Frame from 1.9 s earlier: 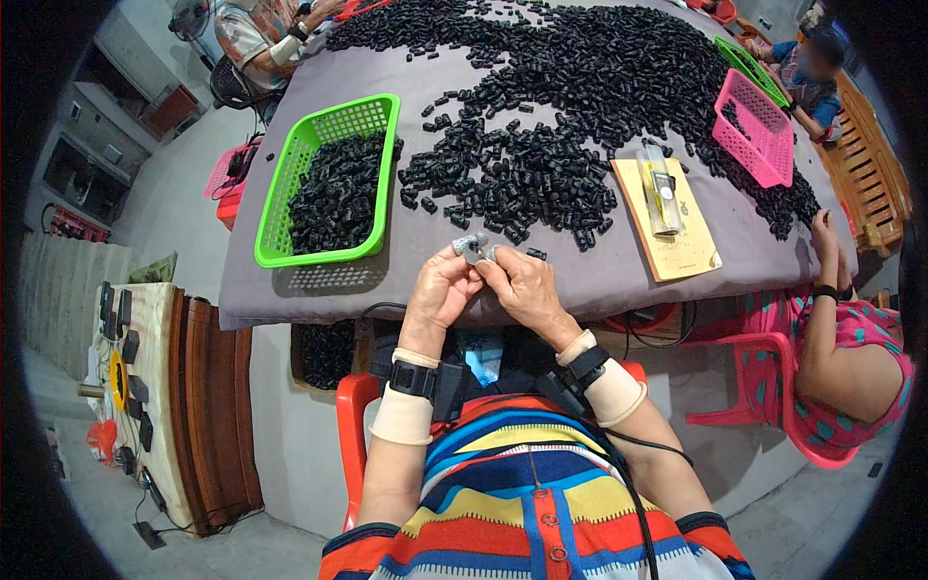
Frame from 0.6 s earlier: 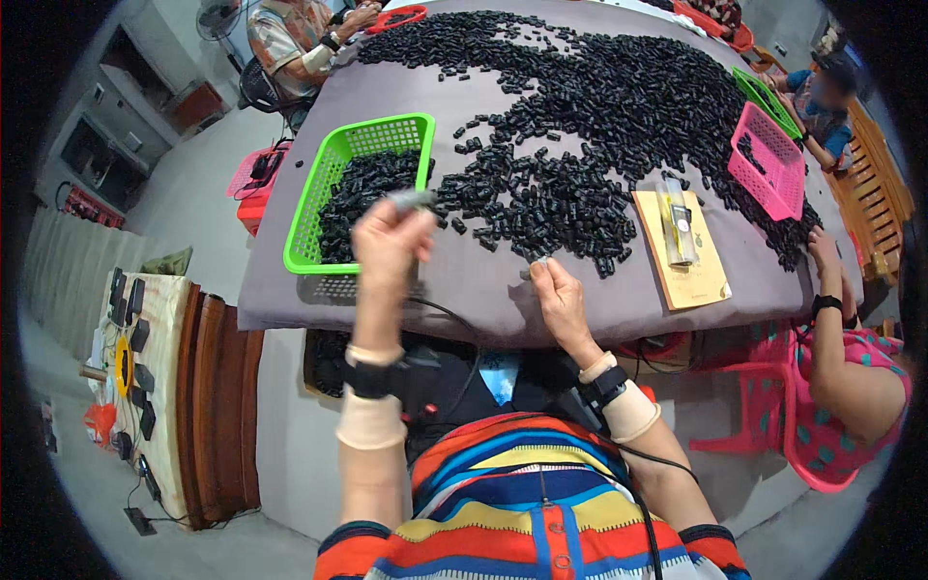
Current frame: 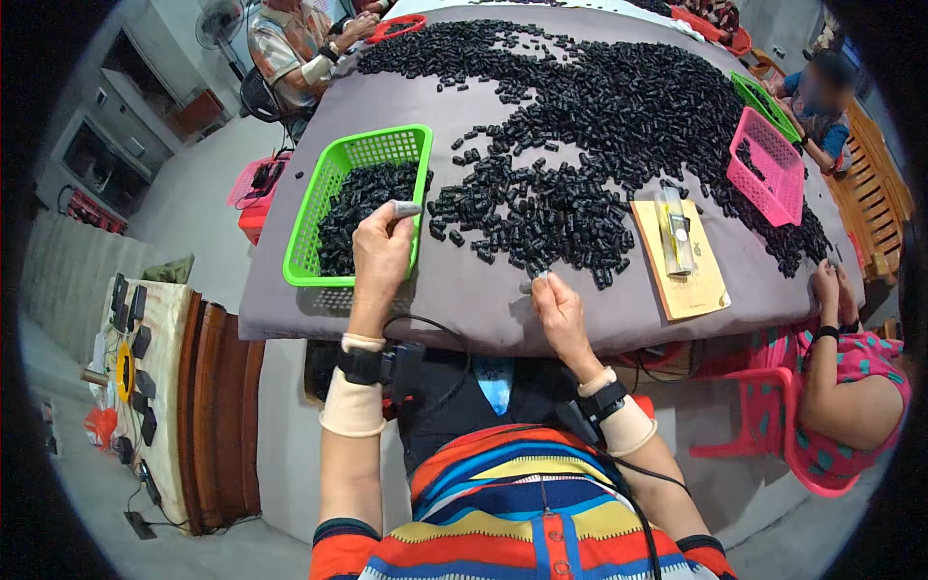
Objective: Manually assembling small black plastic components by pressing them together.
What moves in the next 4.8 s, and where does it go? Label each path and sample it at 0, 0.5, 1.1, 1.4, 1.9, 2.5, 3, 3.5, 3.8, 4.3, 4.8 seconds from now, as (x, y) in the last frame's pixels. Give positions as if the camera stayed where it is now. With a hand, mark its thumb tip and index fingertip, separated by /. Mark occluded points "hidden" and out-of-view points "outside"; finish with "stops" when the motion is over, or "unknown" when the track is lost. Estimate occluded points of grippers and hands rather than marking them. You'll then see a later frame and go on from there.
small trimming knife with blue handle: (545, 275) (539, 280) (541, 275) (561, 266) (580, 283) (569, 281) (522, 273) (519, 278) (506, 289) (499, 293) (500, 293)
small black plastic component: (556, 290) (556, 290) (556, 290) (556, 290) (556, 290) (542, 289) (507, 282) (492, 280) stops
left hand: (410, 221)/(415, 213) (383, 210)/(387, 203) (486, 263)/(493, 256) (513, 286)/(510, 282) (533, 285)/(531, 276) (540, 295)/(540, 280) (510, 288)/(515, 279) (490, 284)/(494, 267) (486, 285)/(492, 264) unknown
right hand: (534, 281)/(542, 302) (530, 287)/(543, 305) (534, 278)/(540, 297) (557, 261)/(554, 286) (589, 262)/(571, 282) (581, 266)/(564, 285) (525, 271)/(522, 291) (522, 285)/(531, 302) (512, 297)/(524, 304) (506, 301)/(520, 308) (505, 300)/(518, 306)

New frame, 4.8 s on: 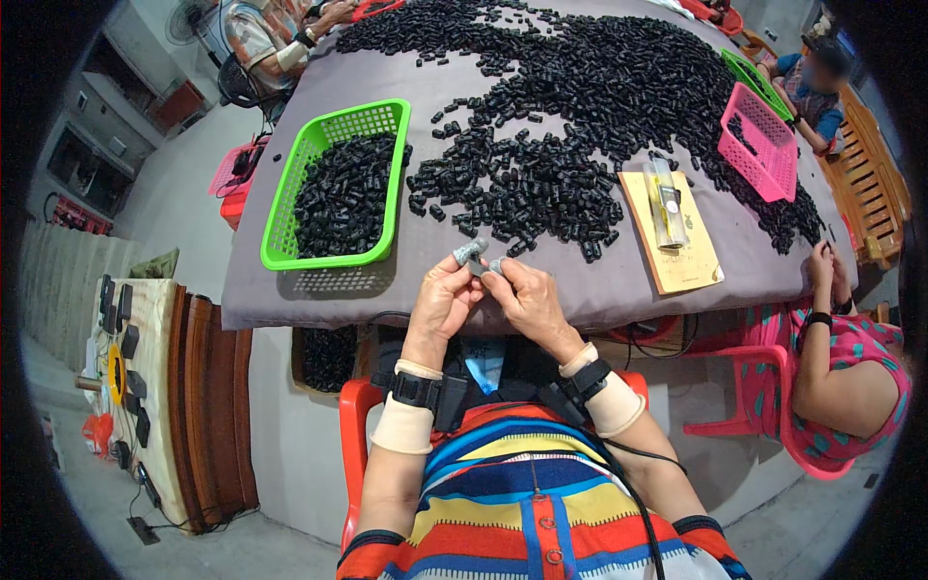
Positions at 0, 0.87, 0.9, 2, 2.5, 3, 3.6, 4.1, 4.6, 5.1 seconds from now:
small trimming knife with blue handle: (483, 268) (479, 267) (479, 268) (502, 258) (527, 243) (541, 258) (508, 249) (516, 260) (527, 260) (505, 250)
small black plastic component: (518, 249) (518, 249) (518, 249) hidden hidden (517, 242) (488, 247) (494, 257) (506, 254) (482, 256)
left hand: (469, 262)/(477, 244) (470, 262)/(478, 245) (470, 263)/(478, 246) (471, 262)/(477, 247) (417, 206)/(415, 182) (514, 250)/(512, 243) (482, 254)/(485, 237) (484, 265)/(487, 247) (494, 265)/(500, 253) (474, 256)/(478, 243)
right hand: (488, 276)/(503, 282) (484, 274)/(499, 282) (483, 273)/(499, 281) (502, 264)/(508, 277) (528, 243)/(520, 267) (552, 238)/(534, 262) (503, 258)/(509, 271) (501, 270)/(510, 266) (507, 265)/(507, 260) (506, 259)/(511, 273)

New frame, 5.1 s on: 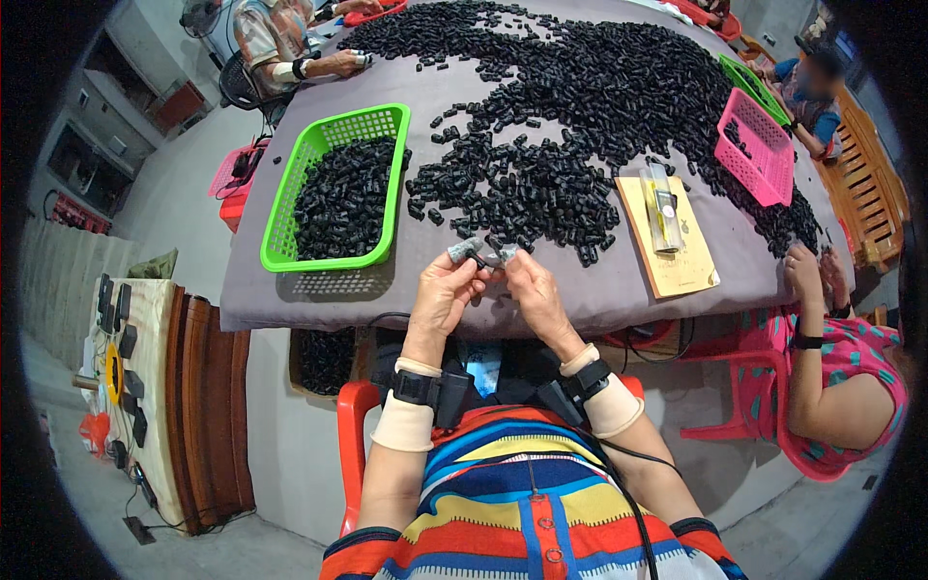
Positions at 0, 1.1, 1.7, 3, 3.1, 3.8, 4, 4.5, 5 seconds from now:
small trimming knife with blue handle: (503, 254) (477, 271) (478, 269) (503, 264) (503, 264) (505, 264) (506, 265) (475, 277) (474, 273)
right hand: (504, 263)/(509, 277) (486, 279)/(497, 285) (482, 277)/(494, 283) (489, 270)/(508, 274) (489, 270)/(508, 275) (487, 267)/(509, 274) (488, 266)/(510, 274) (484, 282)/(497, 287) (485, 279)/(496, 285)

